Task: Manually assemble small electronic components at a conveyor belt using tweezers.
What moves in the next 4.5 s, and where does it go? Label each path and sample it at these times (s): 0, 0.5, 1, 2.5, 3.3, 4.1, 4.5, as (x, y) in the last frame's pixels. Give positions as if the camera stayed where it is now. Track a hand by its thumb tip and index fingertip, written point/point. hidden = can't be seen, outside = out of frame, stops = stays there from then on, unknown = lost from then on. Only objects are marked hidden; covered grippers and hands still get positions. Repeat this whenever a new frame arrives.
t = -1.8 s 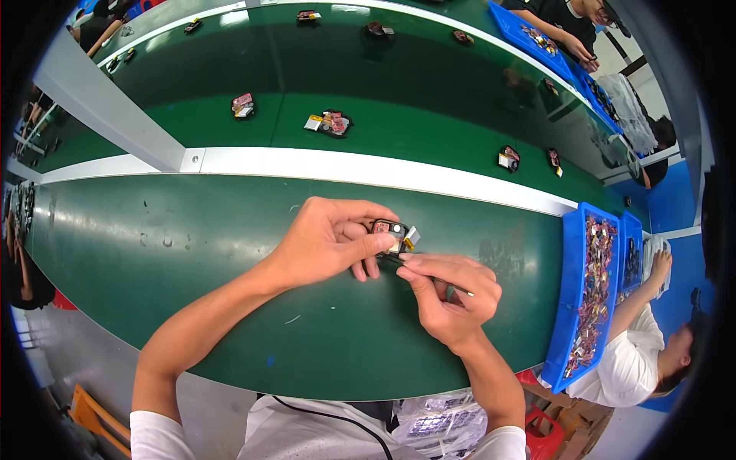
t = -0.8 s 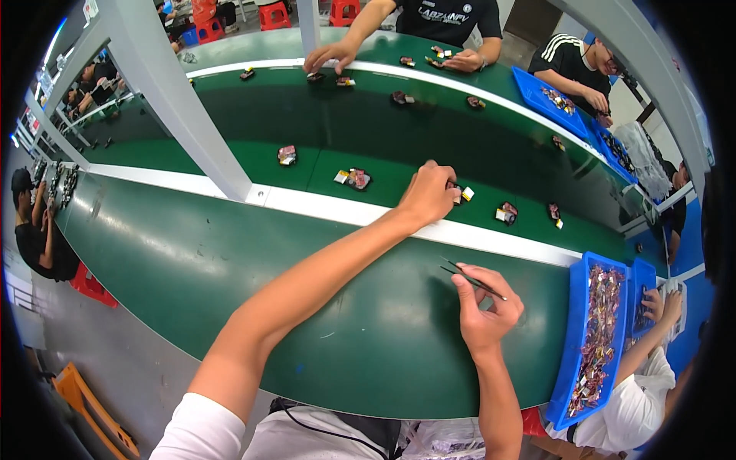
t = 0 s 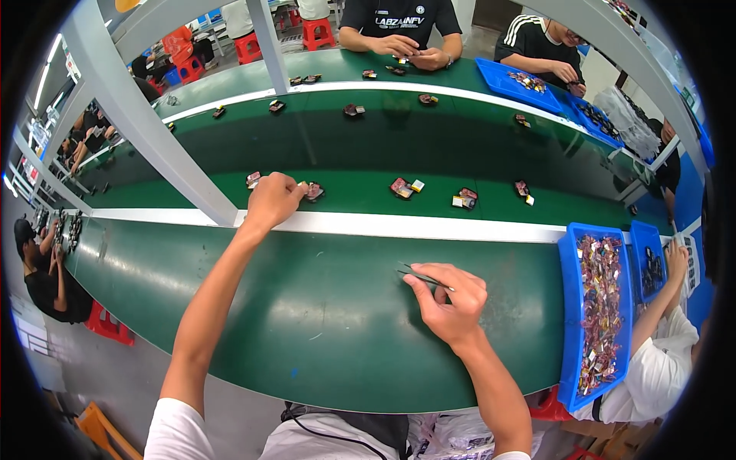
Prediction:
black tweezers: (427, 277) (430, 278) (454, 266) (482, 271) (487, 292) (503, 296) (507, 300)
black casing with circuit board and battery: (311, 191) (304, 190) (377, 226) (439, 276) (451, 275) (470, 282) (480, 283)
left hand: (307, 189)/(297, 200) (299, 184)/(296, 190) (360, 217)/(362, 216) (429, 275)/(438, 265) (439, 266)/(447, 262) (453, 269)/(460, 267) (462, 271)/(468, 268)
right hand: (413, 276)/(420, 271) (415, 275)/(424, 271) (434, 267)/(442, 268) (463, 276)/(465, 270) (464, 289)/(470, 284) (479, 295)/(488, 288) (483, 299)/(494, 292)

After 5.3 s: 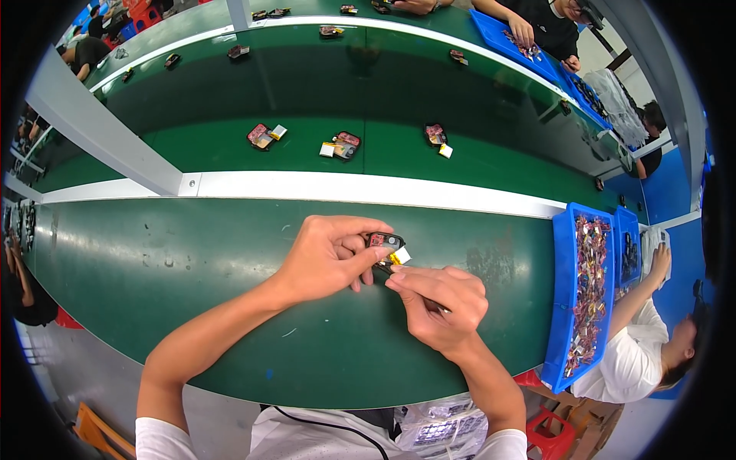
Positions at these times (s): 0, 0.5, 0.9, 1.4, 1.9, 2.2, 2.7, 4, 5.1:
black tweezers: (421, 297) (453, 271) (440, 276) (439, 282) (485, 253) (481, 260) (488, 261) (515, 263) (532, 264)
black casing with circuit board and battery: (385, 252) (363, 160) (312, 109) stops
black casing with circuit board and battery: (343, 145) (343, 145) (343, 145) (326, 153) (421, 241) (441, 262) (450, 258) (497, 258) (529, 257)
left hand: (379, 252)/(389, 235) (356, 157)/(355, 146) (290, 90)/(281, 78) (327, 141)/(329, 132) (398, 214)/(400, 211) (422, 245)/(424, 240) (432, 244)/(432, 234) (463, 244)/(464, 238) (483, 242)/(486, 236)
right hand: (398, 277)/(399, 277) (426, 263)/(439, 261) (421, 269)/(431, 267) (421, 278)/(432, 274) (466, 254)/(469, 250) (460, 259)/(464, 254) (469, 260)/(475, 255) (496, 261)/(501, 258) (510, 263)/(518, 258)

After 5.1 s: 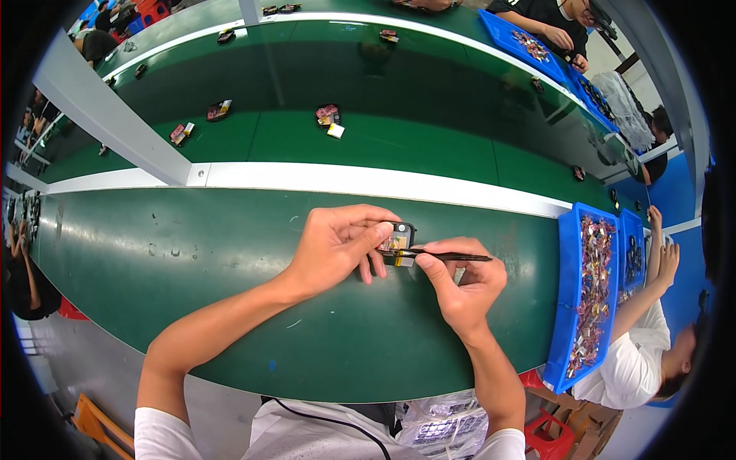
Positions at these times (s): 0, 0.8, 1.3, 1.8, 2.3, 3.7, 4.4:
black tweezers: (449, 256) (456, 274) (480, 248) (456, 255) (452, 253) (476, 242) (477, 241)
black casing with circuit board and battery: (398, 243) (435, 235) (350, 107) (294, 97) (237, 91) stops
black casing with circuit board and battery: (329, 117) (329, 117) (314, 121) (303, 123) (325, 137) (423, 229) (430, 231)
left hand: (385, 229)/(397, 222) (411, 239)/(416, 226) (330, 119)/(330, 113) (295, 100)/(294, 95) (319, 126)/(313, 128) (412, 227)/(413, 217) (417, 233)/(421, 216)
right hand: (419, 254)/(428, 248) (428, 262)/(432, 262) (456, 242)/(468, 236) (434, 248)/(447, 242) (433, 253)/(444, 239) (455, 240)/(458, 234) (459, 239)/(457, 236)

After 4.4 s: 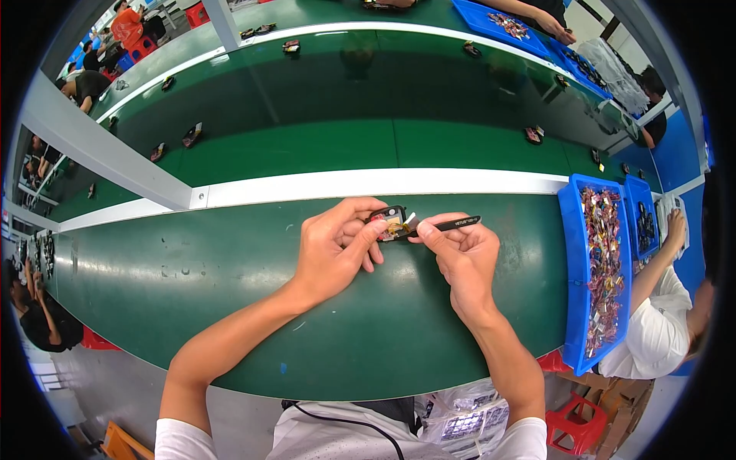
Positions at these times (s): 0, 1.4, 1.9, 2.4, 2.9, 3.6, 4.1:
black tweezers: (443, 227) (445, 247) (443, 246) (442, 247) (436, 256) (434, 262) (408, 269)
black casing with circuit board and battery: (391, 223) (393, 231) (390, 229) (390, 228) (392, 233) (393, 234) (376, 234)
right hand: (424, 226)/(423, 223) (413, 245)/(420, 239) (412, 244)/(419, 238) (411, 246)/(419, 236) (406, 252)/(413, 247) (406, 253)/(410, 253) (388, 258)/(391, 258)

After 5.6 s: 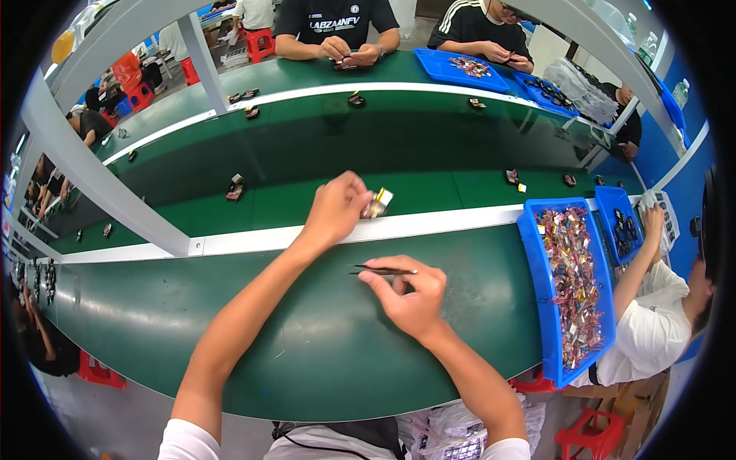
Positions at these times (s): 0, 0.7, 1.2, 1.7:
black casing with circuit board and battery: (374, 205) (328, 266) (328, 267) (319, 267)
left hand: (368, 194)/(363, 196) (342, 262)/(345, 258) (342, 262)/(345, 258) (333, 265)/(339, 257)

